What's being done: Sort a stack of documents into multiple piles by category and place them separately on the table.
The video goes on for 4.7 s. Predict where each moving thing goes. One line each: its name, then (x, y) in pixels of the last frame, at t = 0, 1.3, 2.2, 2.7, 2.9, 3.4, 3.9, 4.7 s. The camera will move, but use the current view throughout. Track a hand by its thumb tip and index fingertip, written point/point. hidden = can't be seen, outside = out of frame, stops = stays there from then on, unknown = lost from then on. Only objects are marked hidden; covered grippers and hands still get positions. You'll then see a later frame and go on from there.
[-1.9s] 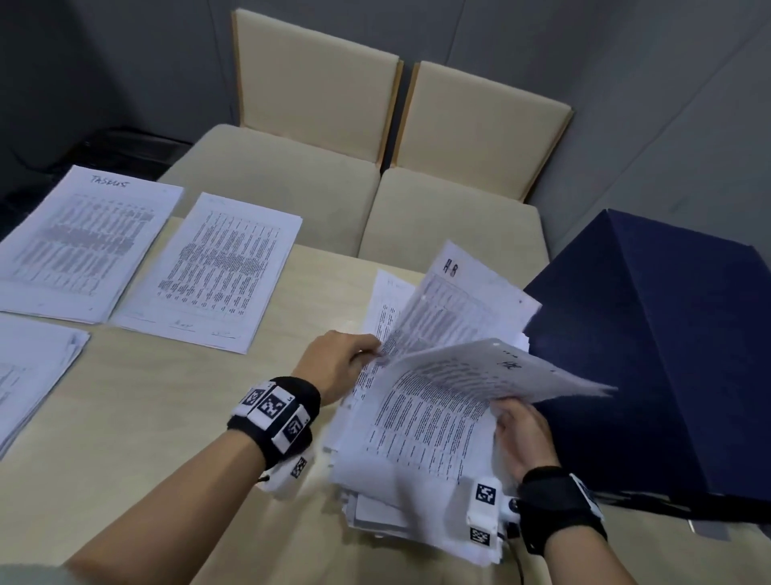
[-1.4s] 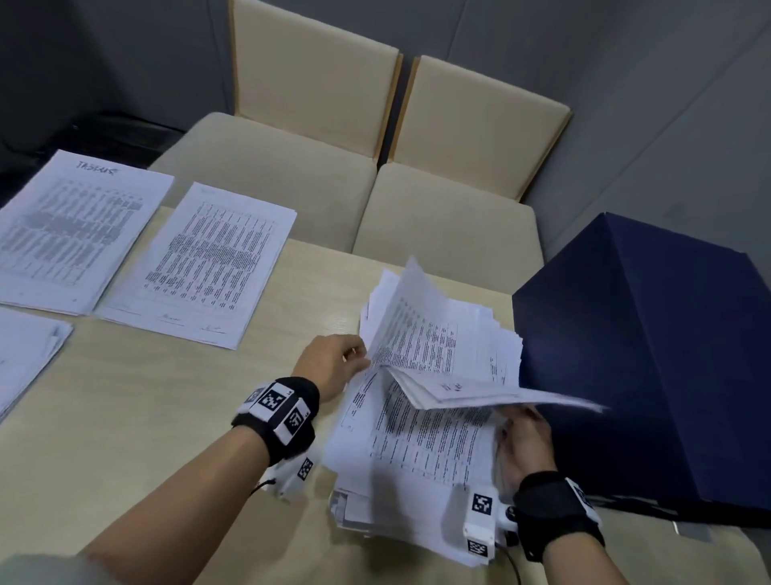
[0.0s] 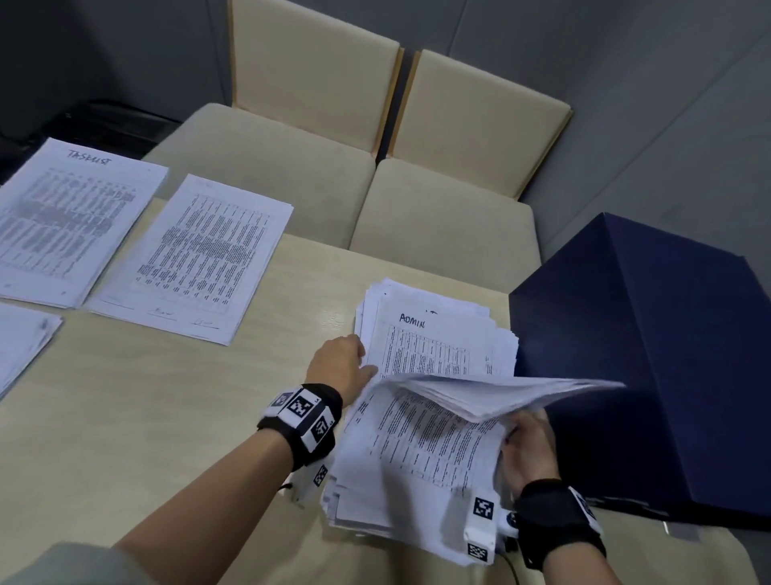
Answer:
printed sheets labeled HR: (431, 420) (350, 317) (211, 265) (196, 264) stops
printed sheets labeled ADMIN: (428, 357) (428, 357) (428, 357) (428, 357) (410, 412) (459, 396) (443, 378) (421, 391)
left hand: (374, 362)/(363, 354) (253, 330)/(265, 328) (159, 250)/(142, 228) (365, 356)/(355, 351) (360, 364)/(354, 374) (353, 346)/(349, 357) (369, 353)/(355, 350) (346, 380)/(357, 373)
right hand: (502, 422)/(509, 405) (416, 344)/(418, 341) (418, 426)/(421, 416) (456, 389)/(478, 391) (456, 391)/(472, 389) (529, 379)/(524, 374) (493, 367)/(492, 389) (469, 402)/(472, 378)

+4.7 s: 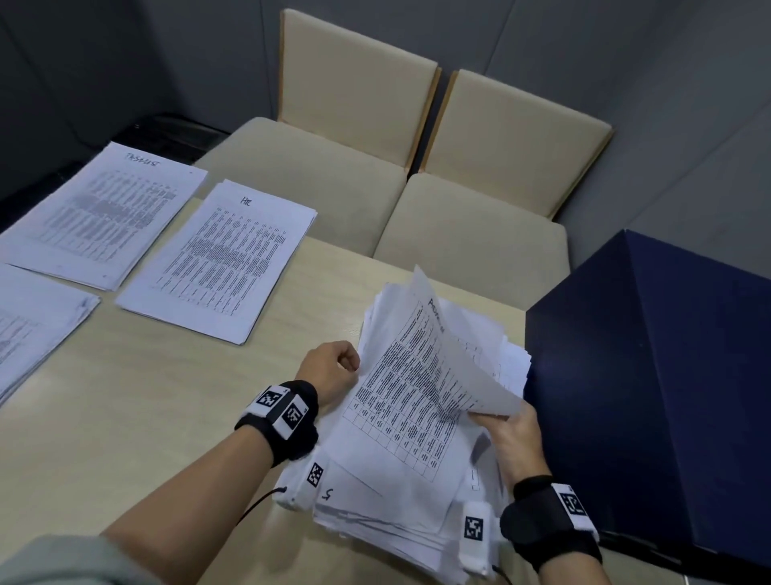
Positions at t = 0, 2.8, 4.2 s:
printed sheets labeled ADMIN: (416, 396) (490, 392) (362, 326)
left hand: (346, 380)/(356, 373) (371, 361)/(419, 327) (293, 295)/(287, 299)
right hand: (466, 413)/(470, 389) (550, 357)/(563, 361) (431, 326)/(426, 320)

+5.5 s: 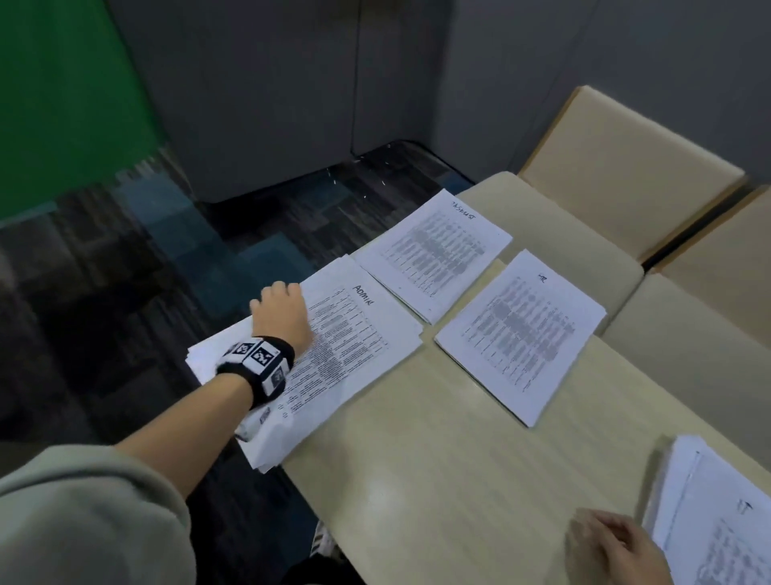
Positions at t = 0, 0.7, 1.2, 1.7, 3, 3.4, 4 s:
printed sheets labeled ADMIN: (319, 356) (502, 407) stops
printed sheets labeled IT: (732, 545) (732, 545) outside outside outside outside outside
left hand: (299, 323)/(295, 300) (672, 525)/(663, 509) (681, 524)/(667, 527) (657, 518)/(642, 502) (652, 508)/(629, 493) (687, 502)/(670, 504) (744, 560)/(733, 551)
right hand: (591, 524)/(590, 522) outside outside outside outside unknown

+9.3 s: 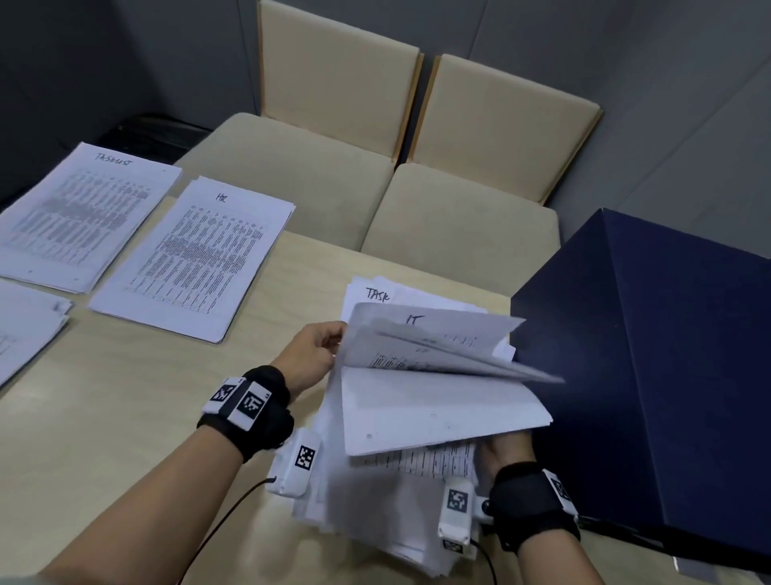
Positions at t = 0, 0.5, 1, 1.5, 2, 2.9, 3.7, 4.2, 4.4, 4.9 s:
printed sheets labeled IT: (422, 410) (506, 227) (466, 284) (367, 269) (127, 445) (71, 439) stops
printed sheets labeled ADMIN: hidden (407, 419) (407, 419) (407, 419) (407, 419) (407, 419) (417, 383) (411, 423) (398, 415) (382, 408)
left hand: (336, 370)/(363, 352) (417, 231)/(408, 215) (382, 292)/(381, 285) (254, 316)/(261, 305) outside (205, 364)/(203, 361) (324, 357)/(316, 353) (362, 361)/(350, 364) (343, 353)/(339, 343) (323, 339)/(301, 326)
right hand: (477, 373)/(474, 389) (532, 275)/(543, 252) (453, 350)/(478, 332) (369, 326)/(382, 301) (318, 434)/(318, 438) (404, 439)/(404, 443) (474, 368)/(476, 394) (496, 415)/(484, 405) (484, 419)/(477, 409) (455, 394)/(449, 384)

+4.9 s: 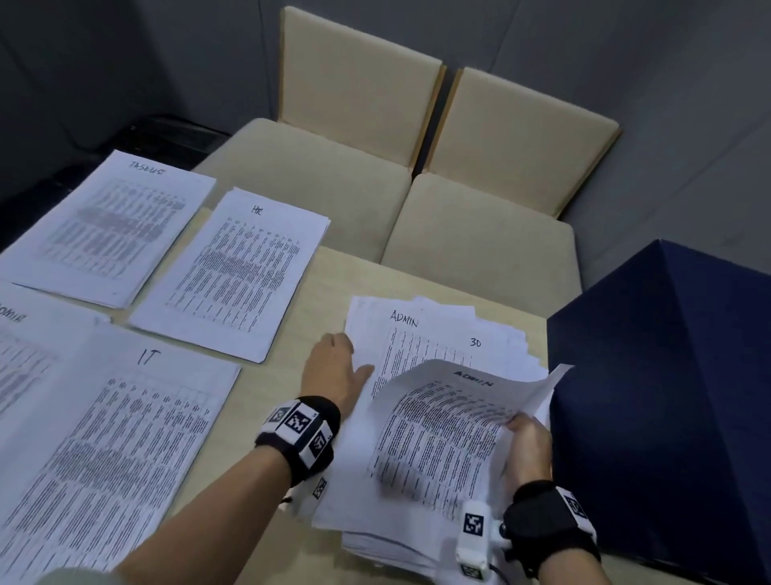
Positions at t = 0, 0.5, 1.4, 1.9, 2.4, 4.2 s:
printed sheets labeled ADMIN: (443, 440) (451, 420) (428, 437) (428, 439) (432, 439) (464, 436)
left hand: (370, 362)/(347, 348) (386, 375)/(377, 362) (366, 350)/(387, 365) (382, 380)/(383, 368) (353, 368)/(341, 366) (409, 386)/(407, 383)
right hand: (506, 423)/(500, 412) (500, 419)/(500, 410) (480, 420)/(476, 402) (487, 419)/(477, 398) (490, 412)/(499, 393) (497, 428)/(518, 425)

